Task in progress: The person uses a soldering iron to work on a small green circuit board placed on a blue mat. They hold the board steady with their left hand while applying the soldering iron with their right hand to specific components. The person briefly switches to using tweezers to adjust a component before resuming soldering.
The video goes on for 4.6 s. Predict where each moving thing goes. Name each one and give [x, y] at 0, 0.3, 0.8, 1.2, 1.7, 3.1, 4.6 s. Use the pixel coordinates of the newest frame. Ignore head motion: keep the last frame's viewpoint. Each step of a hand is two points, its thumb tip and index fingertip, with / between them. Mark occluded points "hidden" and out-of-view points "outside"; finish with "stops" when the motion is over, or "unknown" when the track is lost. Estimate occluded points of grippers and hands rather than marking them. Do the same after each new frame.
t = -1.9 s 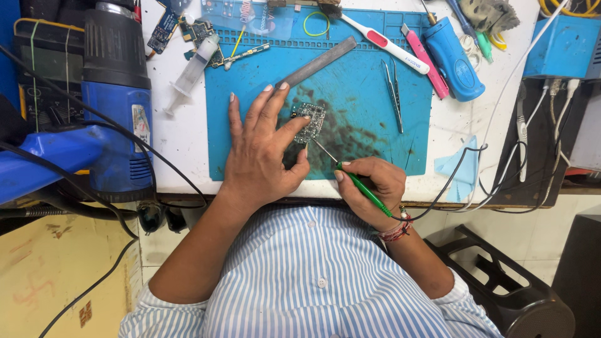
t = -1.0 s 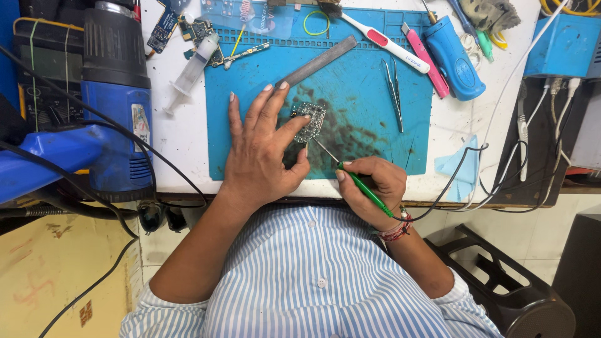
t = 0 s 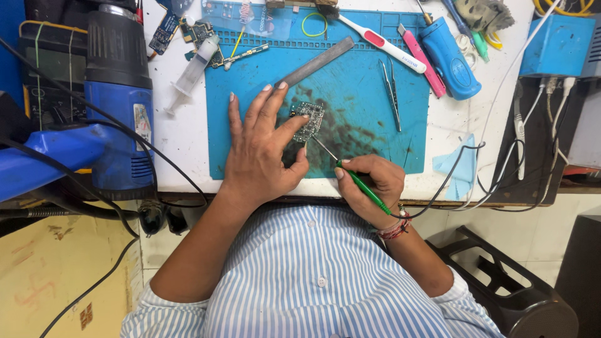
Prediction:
green-handled soldering iron: [362, 186] [386, 180] [588, 172] outside outside hidden hidden
metal tweezers: [392, 96] [392, 96] [392, 96] [392, 96] [392, 96] [403, 131] [374, 118]
clear plastic syringe: [193, 73] [193, 73] [193, 73] [193, 73] [193, 73] [197, 59] [294, 124]
left hand: [303, 153]/[303, 119] [302, 154]/[301, 120] [305, 153]/[305, 121] [304, 153]/[304, 121] [304, 155]/[303, 121] [209, 91]/[182, 62] [290, 133]/[289, 115]
right hand: [341, 169]/[346, 166] [368, 160]/[374, 154] [596, 142]/[587, 139] outside outside [398, 129]/[404, 123] [359, 116]/[356, 106]

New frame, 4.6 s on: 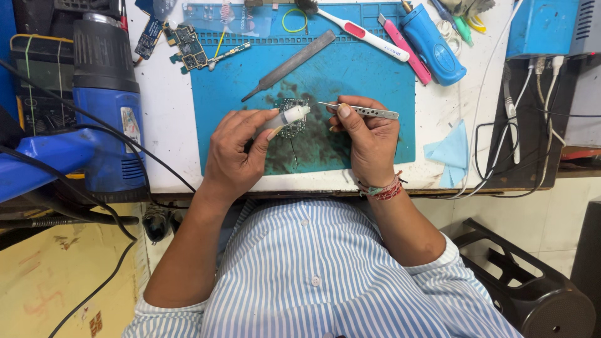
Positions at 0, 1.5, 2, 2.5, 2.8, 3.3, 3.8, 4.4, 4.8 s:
metal tweezers: [362, 111] [341, 126] [341, 130] [335, 132] [333, 134] [334, 134] [336, 133] [335, 135] [354, 125]
clear plastic syringe: [280, 121] [203, 88] stops
left hand: [276, 130]/[275, 112] [292, 148]/[287, 128] stops
right hand: [345, 109]/[342, 99] [329, 130]/[331, 117] [322, 127]/[324, 122] [315, 128]/[319, 125] [315, 129]/[319, 125] [315, 130]/[319, 126] [315, 129]/[319, 125] [315, 130]/[319, 126] [338, 119]/[342, 107]

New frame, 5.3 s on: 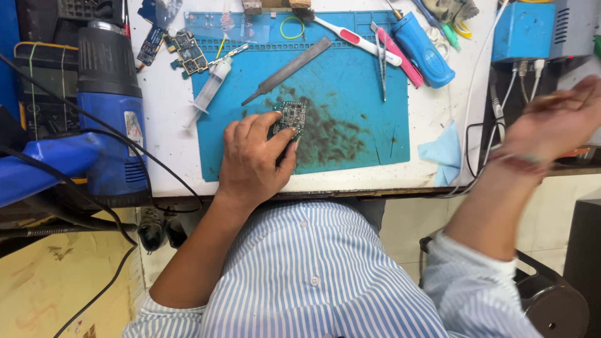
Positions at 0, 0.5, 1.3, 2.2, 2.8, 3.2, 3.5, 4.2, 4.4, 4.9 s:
green-handled soldering iron: [597, 45] [506, 91] [359, 166] stops

